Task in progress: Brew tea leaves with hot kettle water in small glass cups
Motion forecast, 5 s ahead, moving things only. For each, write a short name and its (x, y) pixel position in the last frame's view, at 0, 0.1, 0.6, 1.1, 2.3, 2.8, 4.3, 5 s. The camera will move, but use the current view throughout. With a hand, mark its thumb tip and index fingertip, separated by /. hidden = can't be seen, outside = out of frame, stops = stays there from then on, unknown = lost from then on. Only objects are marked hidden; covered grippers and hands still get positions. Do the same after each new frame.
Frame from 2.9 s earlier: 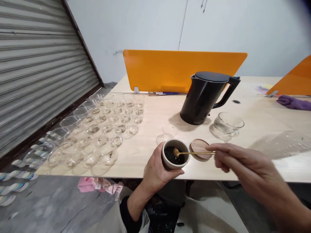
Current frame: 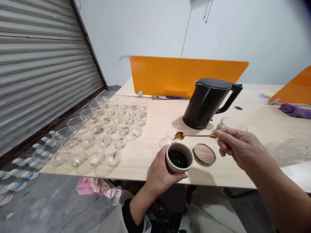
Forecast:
beige ceramic tea canister: (179, 159) (179, 159) (179, 159) (179, 160) (179, 159) (175, 167) (180, 113) (170, 115)
round wooden lid: (204, 154) (204, 154) (204, 154) (204, 154) (204, 149) (180, 163) (183, 104) (172, 109)
long gold spoon: (198, 136) (200, 131) (193, 130) (243, 130) (240, 132) stops
left hand: (186, 175)/(171, 146) (186, 175)/(171, 146) (186, 175)/(170, 146) (184, 173)/(171, 147) (186, 175)/(170, 146) (186, 177)/(174, 151) (187, 179)/(179, 157) (186, 175)/(180, 158)
right hand: (215, 130)/(215, 139) (219, 127)/(218, 136) (208, 130)/(205, 136) (255, 130)/(252, 135) (199, 153)/(200, 137) (177, 173)/(173, 150) (177, 111)/(180, 96) (167, 117)/(166, 104)

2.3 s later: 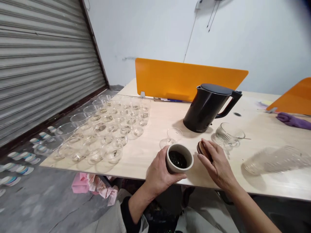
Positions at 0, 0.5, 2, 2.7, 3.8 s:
beige ceramic tea canister: (179, 159) (175, 167) (182, 114) (172, 117) (176, 116)
round wooden lid: (203, 151) (180, 162) (185, 106) (173, 111) (177, 110)
left hand: (185, 175)/(171, 146) (185, 177)/(175, 151) (186, 178)/(179, 157) (185, 175)/(180, 159) (183, 170)/(181, 160)
right hand: (198, 154)/(199, 140) (177, 172)/(174, 149) (179, 112)/(182, 99) (168, 118)/(168, 106) (228, 97)/(230, 104)

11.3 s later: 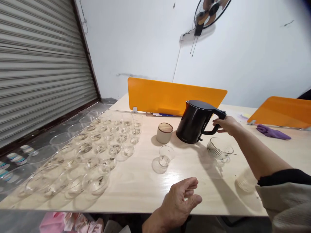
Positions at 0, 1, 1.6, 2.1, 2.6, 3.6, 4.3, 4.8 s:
left hand: (202, 199)/(198, 180) (192, 195)/(191, 182) (161, 173)/(149, 156) (163, 174)/(149, 158) (158, 171)/(151, 158) (160, 171)/(152, 156) unknown
right hand: (213, 121)/(215, 121) (210, 129)/(219, 118) (171, 174)/(176, 157) (168, 175)/(175, 158) (170, 174)/(176, 158) (168, 171)/(174, 156) stops

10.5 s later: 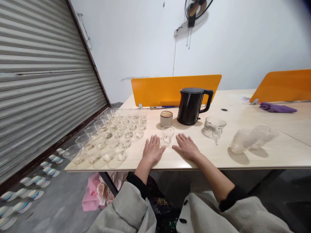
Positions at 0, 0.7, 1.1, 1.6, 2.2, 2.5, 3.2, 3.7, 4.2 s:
long gold spoon: (216, 126) (216, 126) (217, 126) (220, 114) (178, 129) (178, 131) (174, 136) (175, 134) (172, 133)
left hand: (165, 145)/(158, 137) (165, 146)/(158, 136) (172, 142)/(161, 127) (174, 137)/(166, 128) (173, 140)/(166, 131) (173, 141)/(166, 131) (172, 141)/(166, 131) (172, 142)/(166, 133) (172, 143)/(165, 135)
right hand: (173, 146)/(175, 136) (222, 125)/(224, 124) (223, 124)/(224, 128) (230, 113)/(227, 115) (185, 127)/(184, 130) (184, 129)/(183, 131) (181, 133)/(180, 136) (182, 132)/(180, 135) (176, 128)/(175, 132)

